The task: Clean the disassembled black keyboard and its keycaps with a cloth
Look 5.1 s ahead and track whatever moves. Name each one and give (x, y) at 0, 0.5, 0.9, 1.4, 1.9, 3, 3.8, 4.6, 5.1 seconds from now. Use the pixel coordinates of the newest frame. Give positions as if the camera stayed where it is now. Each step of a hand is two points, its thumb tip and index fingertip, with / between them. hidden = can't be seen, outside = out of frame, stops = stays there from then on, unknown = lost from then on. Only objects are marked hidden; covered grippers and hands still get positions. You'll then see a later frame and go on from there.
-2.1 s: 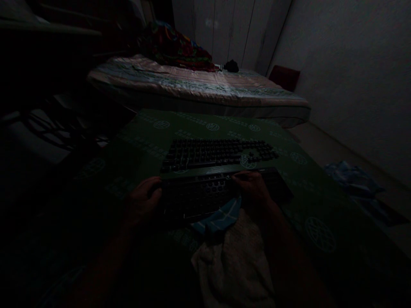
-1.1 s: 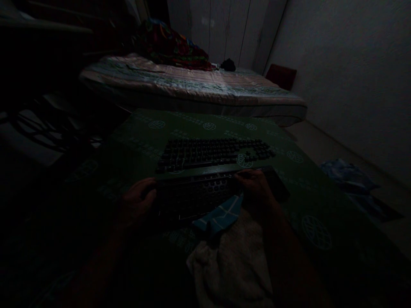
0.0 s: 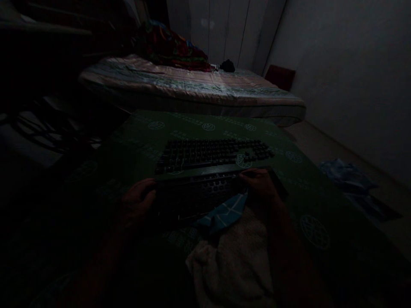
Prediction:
right hand: (239, 176)/(238, 177) (239, 176)/(240, 176) (242, 176)/(241, 178) (242, 176)/(242, 177) (244, 178)/(243, 180) (241, 181)/(240, 182) (231, 180)/(230, 181) (232, 184)/(234, 187) (232, 187)/(235, 189)

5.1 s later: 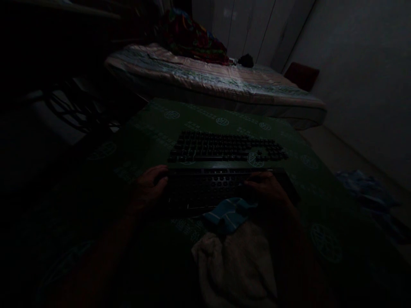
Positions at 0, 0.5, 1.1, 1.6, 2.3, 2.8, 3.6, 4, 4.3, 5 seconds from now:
right hand: (243, 183)/(245, 185) (240, 181)/(240, 184) (236, 182)/(238, 183) (245, 185)/(246, 186) (231, 183)/(231, 186) (236, 184)/(238, 184) (238, 189)/(239, 191) (229, 186)/(230, 190) (228, 184)/(227, 186) (232, 190)/(235, 192)

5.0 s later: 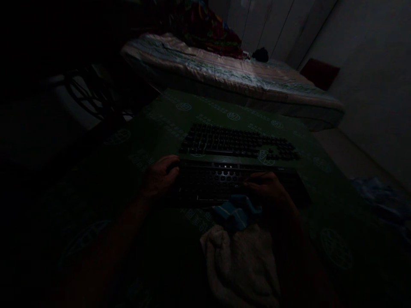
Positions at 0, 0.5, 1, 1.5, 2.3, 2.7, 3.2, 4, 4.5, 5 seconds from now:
blue checked cloth: (236, 211) (234, 214) (236, 212) (233, 216) (234, 217) (236, 217) (235, 220) (240, 221) stops
right hand: (242, 184)/(244, 187) (233, 185)/(234, 188) (242, 184)/(243, 187) (231, 185)/(232, 189) (231, 191)/(233, 194) (234, 191)/(237, 193) (238, 192)/(237, 193) (244, 198)/(243, 202) (243, 194)/(241, 197) (246, 194)/(245, 197)

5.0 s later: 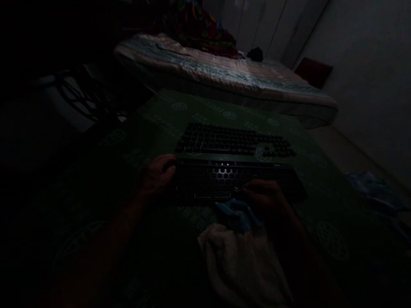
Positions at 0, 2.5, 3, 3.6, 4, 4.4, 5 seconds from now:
blue checked cloth: (238, 216) (259, 199) (256, 199) (248, 195) (246, 193) stops
thin dark cleaning tool: hidden hidden hidden (281, 172) (288, 172) (286, 172) (290, 170)
left hand: (174, 167)/(176, 161) (172, 158)/(173, 156) (233, 189)/(235, 180) (275, 218)/(283, 219) (278, 205)/(278, 195) (278, 208)/(274, 195) (278, 209)/(274, 196)
right hand: (243, 190)/(241, 193) (300, 167)/(295, 168) (288, 170)/(282, 170) (279, 171)/(275, 171) (283, 170)/(279, 171) (280, 169)/(276, 172) (284, 167)/(280, 169)

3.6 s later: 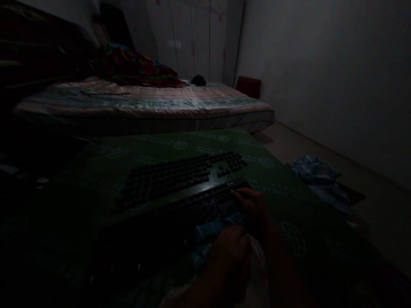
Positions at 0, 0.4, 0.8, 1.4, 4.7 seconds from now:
thin dark cleaning tool: (238, 194) (243, 193) (242, 193) (244, 190) (246, 190)
left hand: (242, 250)/(249, 247) (239, 236)/(237, 223) stops
right hand: (236, 194)/(233, 194) (238, 192)/(236, 193) (235, 193)/(234, 195) (238, 189)/(237, 191) (241, 187)/(239, 190)

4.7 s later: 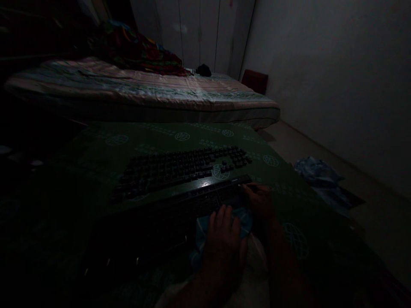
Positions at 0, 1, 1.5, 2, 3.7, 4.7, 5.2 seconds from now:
blue checked cloth: (215, 228) (216, 228) (217, 226) (218, 226) (222, 221) (223, 221) (226, 220)
thin dark cleaning tool: (250, 187) (256, 186) (258, 185) (261, 185) (260, 185) (262, 186) (269, 187)
left hand: (243, 237)/(239, 220) (244, 235)/(239, 221) (243, 235)/(239, 221) (243, 234)/(240, 221) (245, 239)/(247, 229) stops

